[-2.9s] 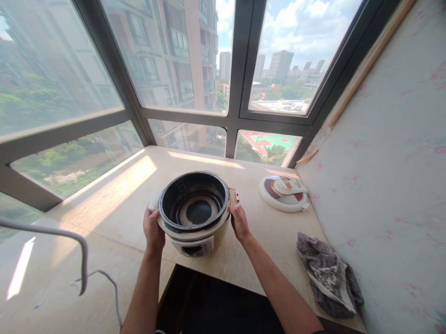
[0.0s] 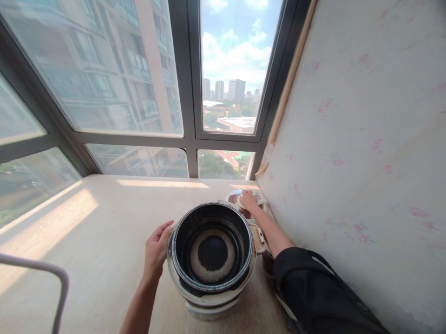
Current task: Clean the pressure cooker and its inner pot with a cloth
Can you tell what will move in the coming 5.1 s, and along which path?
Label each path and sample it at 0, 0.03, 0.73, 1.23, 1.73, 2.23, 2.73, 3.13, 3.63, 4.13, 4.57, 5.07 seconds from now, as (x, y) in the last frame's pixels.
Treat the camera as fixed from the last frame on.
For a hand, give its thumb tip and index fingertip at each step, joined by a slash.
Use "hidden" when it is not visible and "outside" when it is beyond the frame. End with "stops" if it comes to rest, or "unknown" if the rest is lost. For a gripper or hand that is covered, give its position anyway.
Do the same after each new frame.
white and maroon pressure cooker lid: (244, 201) (244, 201) (240, 176) (229, 205) (214, 242) stops
right hand: (240, 197)/(245, 193) (240, 197)/(245, 193) (244, 164)/(247, 164) (224, 183)/(229, 174) (208, 224)/(203, 207) (209, 226)/(204, 211) (203, 230)/(198, 213) (202, 227)/(201, 212) (203, 225)/(201, 211) (202, 227)/(201, 214) (202, 233)/(199, 221) (201, 233)/(197, 222)

